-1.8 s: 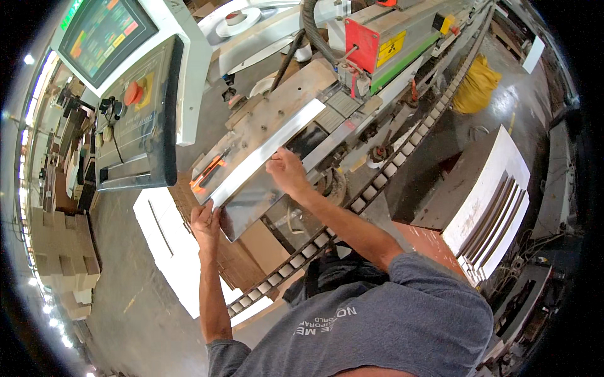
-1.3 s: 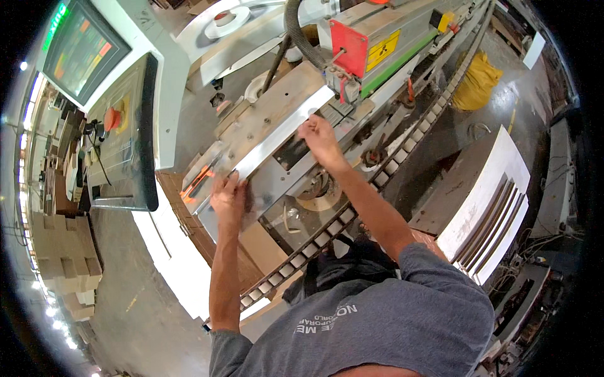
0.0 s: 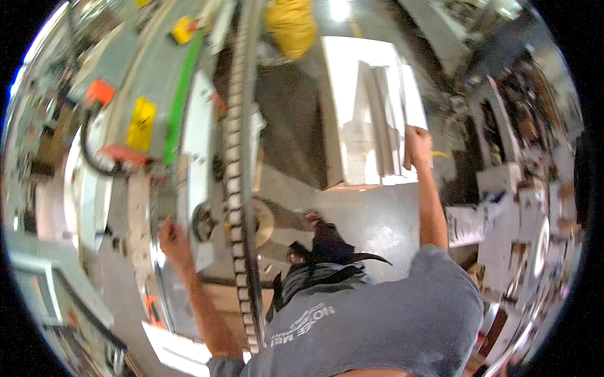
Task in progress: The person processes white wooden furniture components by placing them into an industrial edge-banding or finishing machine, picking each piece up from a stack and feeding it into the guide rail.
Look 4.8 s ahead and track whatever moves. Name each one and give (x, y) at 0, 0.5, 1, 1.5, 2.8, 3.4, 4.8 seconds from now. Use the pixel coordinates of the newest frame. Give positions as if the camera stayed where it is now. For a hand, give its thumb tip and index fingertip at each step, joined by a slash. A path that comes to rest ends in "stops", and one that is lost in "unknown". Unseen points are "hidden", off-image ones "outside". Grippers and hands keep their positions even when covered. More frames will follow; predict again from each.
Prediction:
white wooden strip: (413, 115) (220, 213) (165, 284) (161, 281) (154, 201) hidden hidden
white wooden strip: hidden (419, 120) (419, 120) (419, 120) (419, 120) (415, 106) (165, 266)
left hand: (175, 225)/(169, 218) (224, 275)/(208, 261) (193, 322)/(179, 319) (189, 326)/(180, 324) (159, 222)/(153, 219) (157, 227)/(152, 223) (185, 319)/(174, 319)
right hand: (406, 128)/(408, 131) (231, 252)/(224, 242) (180, 286)/(178, 261) (172, 279)/(173, 257) (384, 111)/(395, 100) (423, 121)/(433, 117) (172, 269)/(173, 248)

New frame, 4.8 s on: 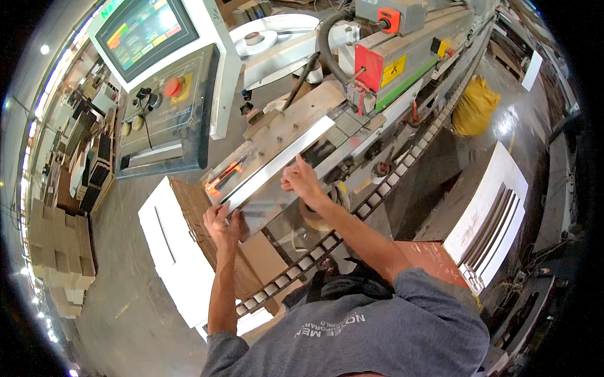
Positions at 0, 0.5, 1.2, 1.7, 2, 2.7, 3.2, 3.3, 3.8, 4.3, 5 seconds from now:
white wooden strip: (277, 163) (283, 157) (303, 130) (325, 114) hidden hidden hidden hidden hidden hidden hidden
white wooden strip: (501, 245) (501, 245) (501, 245) (503, 245) (501, 243) (423, 170) (291, 170) (281, 167) (274, 166) (282, 159) (312, 132)
left hand: (235, 212)/(227, 203) (233, 209)/(228, 201) (274, 161)/(271, 157) (315, 132)/(314, 126) (309, 140)/(306, 134) (372, 228)/(376, 201) (259, 221)/(253, 200) (258, 215)/(251, 195) (228, 216)/(221, 207) (232, 211)/(227, 202) (283, 164)/(279, 157)
right hand: (285, 170)/(295, 159) (289, 161)/(300, 147) (359, 158)/(360, 152) (501, 239)/(508, 243) (497, 240)/(501, 244) (402, 203)/(400, 189) (286, 196)/(295, 173) (280, 191)/(293, 169) (273, 177)/(279, 170) (278, 173)/(286, 170) (336, 138)/(335, 127)

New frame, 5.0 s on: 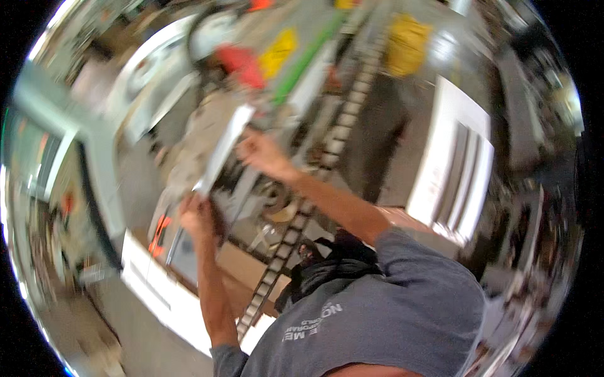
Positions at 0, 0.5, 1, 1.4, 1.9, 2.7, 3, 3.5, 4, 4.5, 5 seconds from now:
white wooden strip: (223, 151) (241, 125) hidden hidden hidden hidden hidden hidden hidden hidden hidden
white wooden strip: (469, 181) (469, 181) (469, 184) (471, 173) (277, 195) (197, 202) (201, 199) (207, 183) (225, 151) (228, 130) hidden
left hand: (209, 195)/(202, 189) (228, 145)/(221, 140) (231, 152)/(228, 144) (293, 178)/(285, 161) (238, 257)/(232, 242) (183, 263)/(172, 259) (184, 261)/(177, 255) (187, 248)/(180, 243) (208, 199)/(200, 195) (229, 158)/(222, 151) (259, 180)/(256, 169)
right hand: (248, 150)/(245, 137) (443, 176)/(457, 172) (462, 196)/(471, 189) (461, 192)/(464, 186) (262, 239)/(257, 227) (204, 208)/(208, 206) (205, 209)/(209, 200) (211, 190)/(219, 184) (241, 152)/(238, 145) (436, 169)/(449, 163) (458, 177)/(457, 178)

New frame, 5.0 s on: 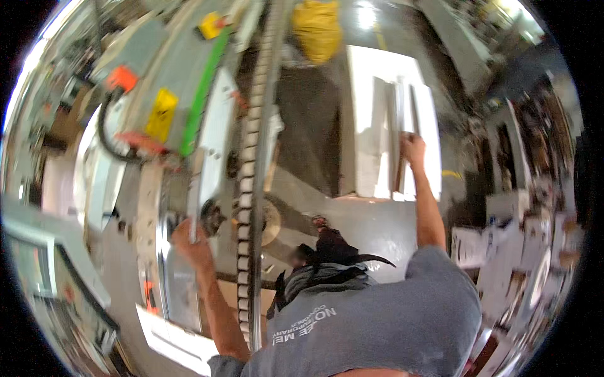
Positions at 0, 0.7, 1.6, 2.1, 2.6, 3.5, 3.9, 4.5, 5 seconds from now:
white wooden strip: (406, 132) (194, 248) (165, 266) (165, 263) (166, 252) (163, 197) hidden hidden hidden
white wooden strip: hidden (405, 140) (405, 140) (405, 140) (405, 140) (405, 140) (408, 135) (276, 166) (174, 264)
left hand: (199, 225)/(192, 218) (215, 310)/(201, 303) (182, 319)/(174, 317) (179, 318)/(171, 316) (178, 310)/(171, 309) (165, 226)/(160, 225) (189, 216)/(184, 210) (274, 250)/(257, 228) (198, 314)/(185, 309)
right hand: (402, 136)/(402, 137) (209, 278)/(202, 269) (171, 266)/(174, 254) (172, 269)/(175, 258) (175, 256)/(180, 249) (261, 183)/(259, 166) (398, 146)/(409, 139) (281, 217)/(273, 202) (197, 271)/(197, 245)

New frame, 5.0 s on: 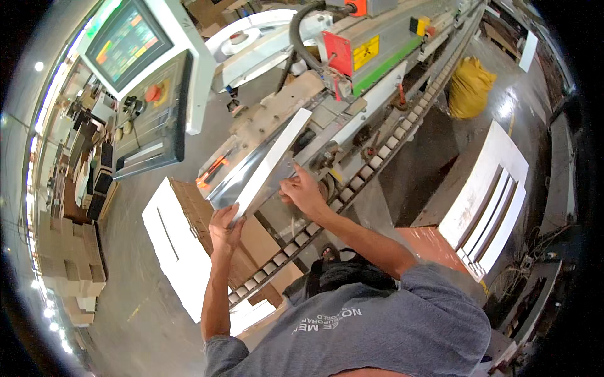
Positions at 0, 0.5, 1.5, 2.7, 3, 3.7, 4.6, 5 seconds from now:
white wooden strip: (271, 162) (263, 152) (271, 147) (314, 102) hidden hidden hidden hidden
white wooden strip: (486, 213) (486, 213) (486, 213) (492, 208) (485, 209) (351, 154) (254, 158) (258, 156)
left hand: (243, 220)/(239, 206) (234, 202)/(230, 197) (227, 198)/(221, 192) (307, 135)/(307, 127) (303, 150)/(303, 142) (303, 216)/(297, 188) (221, 211)/(213, 202) (217, 213)/(213, 204)
right hand: (284, 184)/(296, 166) (262, 167)/(275, 153) (271, 154)/(280, 157) (475, 211)/(489, 206) (478, 218)/(493, 210) (332, 179)/(331, 170) (260, 164)/(268, 162) (261, 165)/(271, 164)

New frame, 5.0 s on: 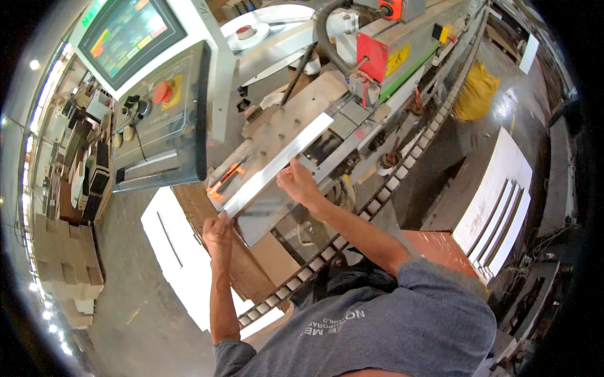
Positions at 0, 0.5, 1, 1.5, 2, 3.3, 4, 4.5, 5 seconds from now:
white wooden strip: (277, 163) (304, 138) (337, 117) (354, 109) hidden hidden hidden hidden hidden
white wooden strip: (494, 221) (494, 221) (494, 221) (496, 218) (479, 210) (277, 165) (284, 157) (313, 130) (329, 111)
left hand: (229, 223)/(224, 214) (250, 200)/(247, 191) (281, 159)/(276, 151) (325, 132)/(323, 124) (350, 168)/(350, 159) (245, 217)/(237, 207) (237, 211)/(231, 206) (273, 177)/(266, 174) (297, 134)/(294, 130)
right hand: (279, 172)/(288, 170) (303, 144)/(313, 148) (350, 136)/(349, 121) (476, 217)/(490, 218) (475, 215)/(477, 212) (278, 177)/(288, 158) (283, 166)/(292, 167) (316, 132)/(324, 133) (424, 166)/(436, 153)

